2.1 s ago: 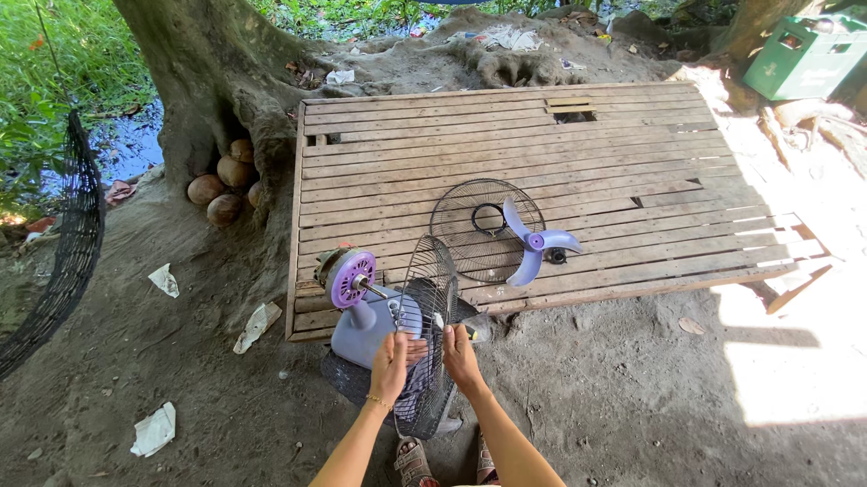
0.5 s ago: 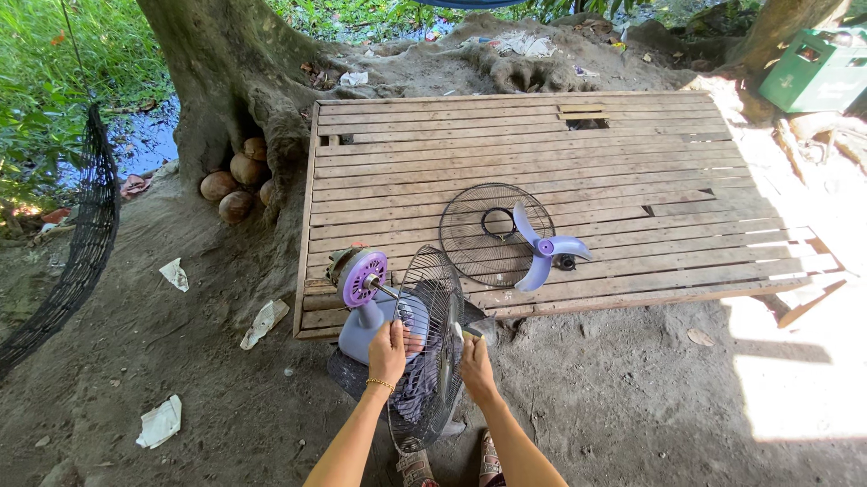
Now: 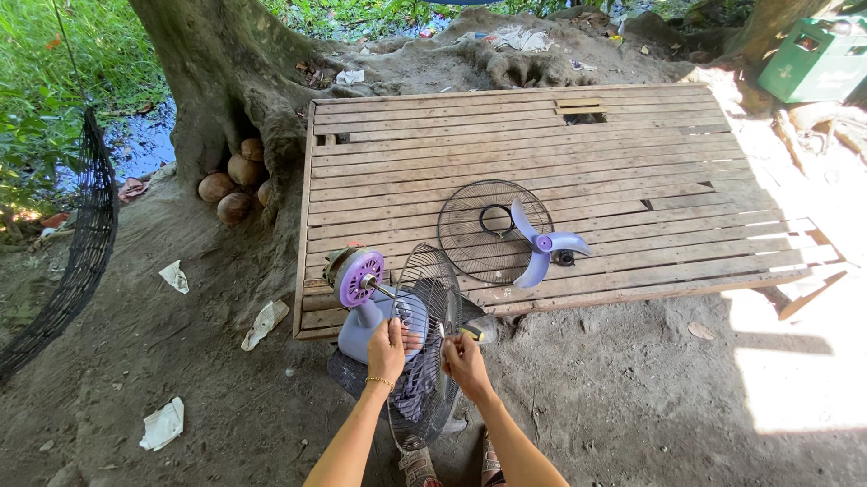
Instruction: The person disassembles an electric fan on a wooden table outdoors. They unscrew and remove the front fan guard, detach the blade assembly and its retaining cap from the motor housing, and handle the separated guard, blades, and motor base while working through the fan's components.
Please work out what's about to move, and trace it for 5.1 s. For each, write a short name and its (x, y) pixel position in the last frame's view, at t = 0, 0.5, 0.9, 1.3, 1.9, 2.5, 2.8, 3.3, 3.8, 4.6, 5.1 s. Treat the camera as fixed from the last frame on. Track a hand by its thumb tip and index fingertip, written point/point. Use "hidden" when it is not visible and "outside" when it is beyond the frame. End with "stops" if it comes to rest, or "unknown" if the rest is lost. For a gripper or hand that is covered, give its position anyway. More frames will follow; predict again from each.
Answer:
white toothbrush: (451, 341) (449, 331) (457, 330) (446, 358) (444, 346) (448, 333) (461, 356) (445, 357) (448, 376) (445, 368) (447, 383)
right hand: (440, 329)/(442, 337) (448, 323)/(446, 328) (458, 325)/(455, 328) (435, 355)/(439, 358) (436, 336)/(436, 340) (443, 320)/(437, 333) (454, 338)/(452, 347) (436, 347)/(437, 351) (439, 380)/(440, 381) (434, 365)/(441, 370) (435, 383)/(440, 384)

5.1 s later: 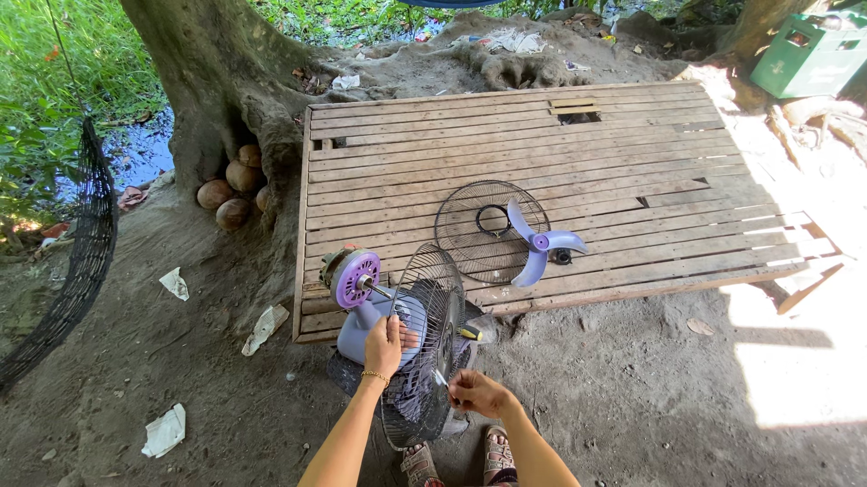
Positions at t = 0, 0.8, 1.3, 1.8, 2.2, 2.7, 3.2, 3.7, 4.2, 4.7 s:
white toothbrush: (446, 383) (429, 362) (450, 351) (452, 347) (449, 345) (448, 342) (452, 334) (437, 349) (439, 351) (446, 349)
right hand: (434, 382)/(439, 384) (425, 358)/(424, 356) (440, 342)/(439, 345) (443, 338)/(443, 342) (443, 334)/(441, 337) (444, 333)/(439, 336) (448, 324)/(444, 328) (432, 341)/(429, 343) (436, 343)/(433, 344) (440, 339)/(438, 342)

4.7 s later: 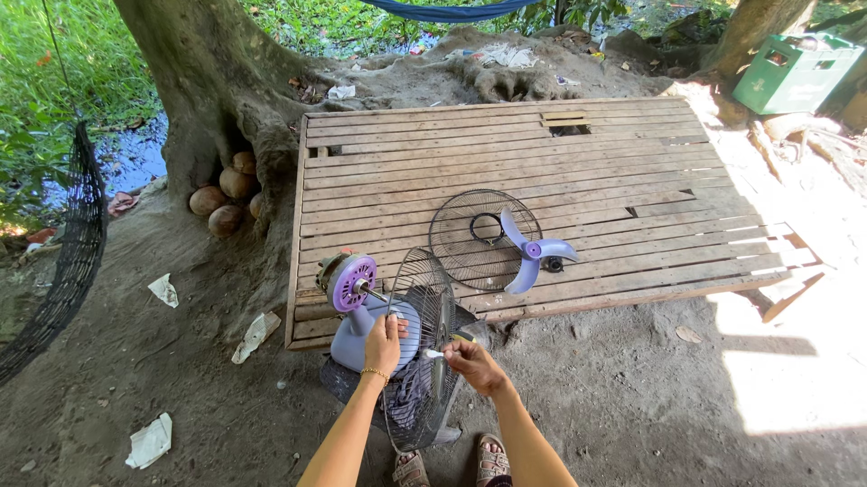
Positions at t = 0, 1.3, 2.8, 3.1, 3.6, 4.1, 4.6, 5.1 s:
black wire rear fan guard: (421, 349) (422, 347) (424, 349) (423, 351) (449, 347) (462, 336) (493, 332) (499, 362)
white toothbrush: (440, 354) (440, 363) (446, 363) (435, 366) (473, 304) (511, 279) (608, 296) (556, 284)
left hand: (398, 305)/(405, 316) (401, 304)/(407, 315) (414, 315)/(413, 322) (417, 329)/(414, 329) (432, 344)/(432, 343) (520, 368)/(510, 348) (417, 344)/(366, 325) (434, 346)/(390, 299)
right hand: (434, 344)/(432, 347) (432, 354)/(429, 356) (438, 352)/(438, 356) (429, 359)/(427, 362) (476, 297)/(462, 299) (496, 308)/(506, 286) (610, 311)/(601, 292) (565, 318)/(549, 296)

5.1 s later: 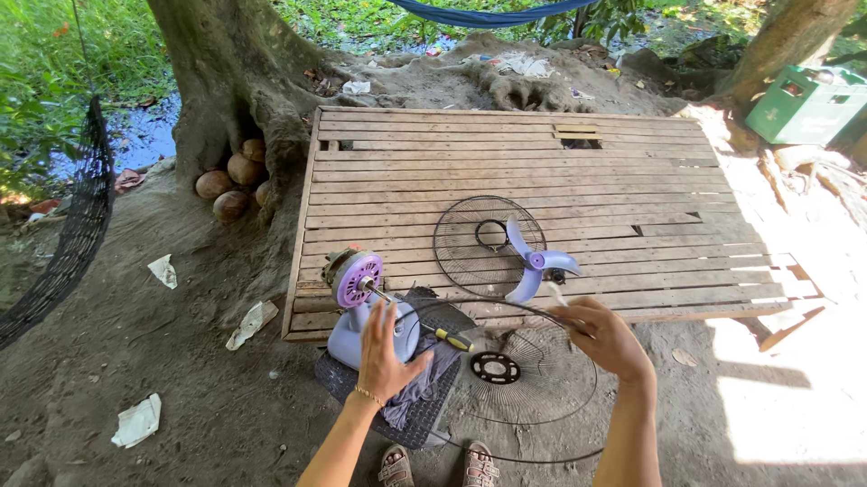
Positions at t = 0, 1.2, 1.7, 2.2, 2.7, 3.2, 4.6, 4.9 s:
black wire rear fan guard: (496, 371) (387, 319) (392, 313) (390, 298) (374, 283) (367, 280) stops
white toothbrush: (558, 298) (425, 208) (465, 237) (411, 281) (395, 268) (390, 265) (391, 268) (406, 270)
left hand: (431, 349)/(391, 299) (303, 360)/(295, 339) (301, 362)/(291, 340) (302, 349)/(292, 329) (295, 335)/(283, 317) (287, 332)/(277, 313) (309, 306)/(299, 276) (287, 328)/(277, 303)
right hand: (565, 332)/(550, 309) (426, 229)/(419, 219) (444, 248)/(447, 236) (379, 296)/(397, 274) (367, 290)/(383, 265) (372, 284)/(378, 260) (381, 276)/(370, 253) (395, 271)/(388, 256)

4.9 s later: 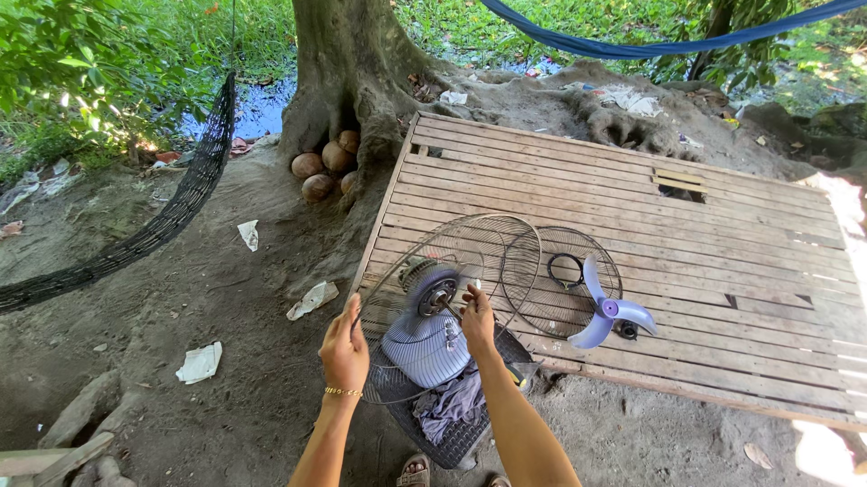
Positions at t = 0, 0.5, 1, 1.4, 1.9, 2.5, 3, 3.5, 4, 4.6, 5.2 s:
white toothbrush: (477, 289) (465, 286) (462, 284) (458, 290) (457, 287) (454, 292) (489, 312) (484, 307) (586, 363) (664, 367) (649, 369)
left hand: (357, 319)/(354, 294) (351, 318)/(340, 296) (358, 332)/(355, 305) (346, 326)/(343, 302) (354, 323)/(319, 302) (365, 331)/(320, 312) (442, 365)/(426, 350) (453, 355)/(455, 338) (540, 382)/(550, 359) (619, 359)/(626, 337) (620, 353)/(622, 322)
right hand: (466, 288)/(461, 271) (454, 289)/(449, 273) (451, 293)/(445, 266) (449, 302)/(441, 277) (449, 306)/(443, 266) (448, 302)/(444, 271) (482, 314)/(480, 299) (477, 308)/(469, 292) (581, 360)/(571, 346) (657, 368)/(647, 358) (644, 368)/(635, 362)

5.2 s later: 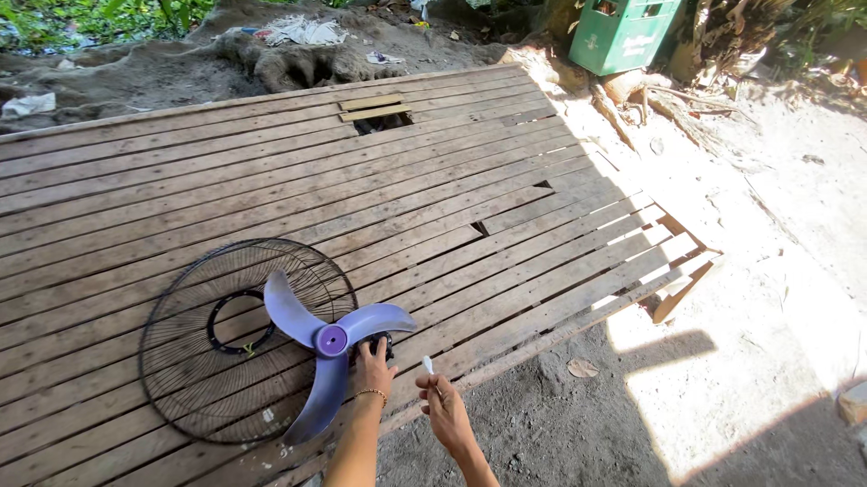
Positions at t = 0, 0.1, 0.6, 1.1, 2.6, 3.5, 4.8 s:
white toothbrush: (431, 373) (432, 373) (406, 353) (230, 427) outside outside outside
black plastic retaining ring nut: (378, 348) (378, 348) (358, 387) (200, 470) outside outside outside
left hand: (400, 363)/(384, 322) (398, 356)/(387, 323) (338, 385)/(354, 361) (148, 478)/(201, 440) outside outside outside
right hand: (425, 378)/(412, 375) (428, 376)/(422, 373) (416, 355)/(407, 351) (249, 426)/(240, 419) outside outside outside

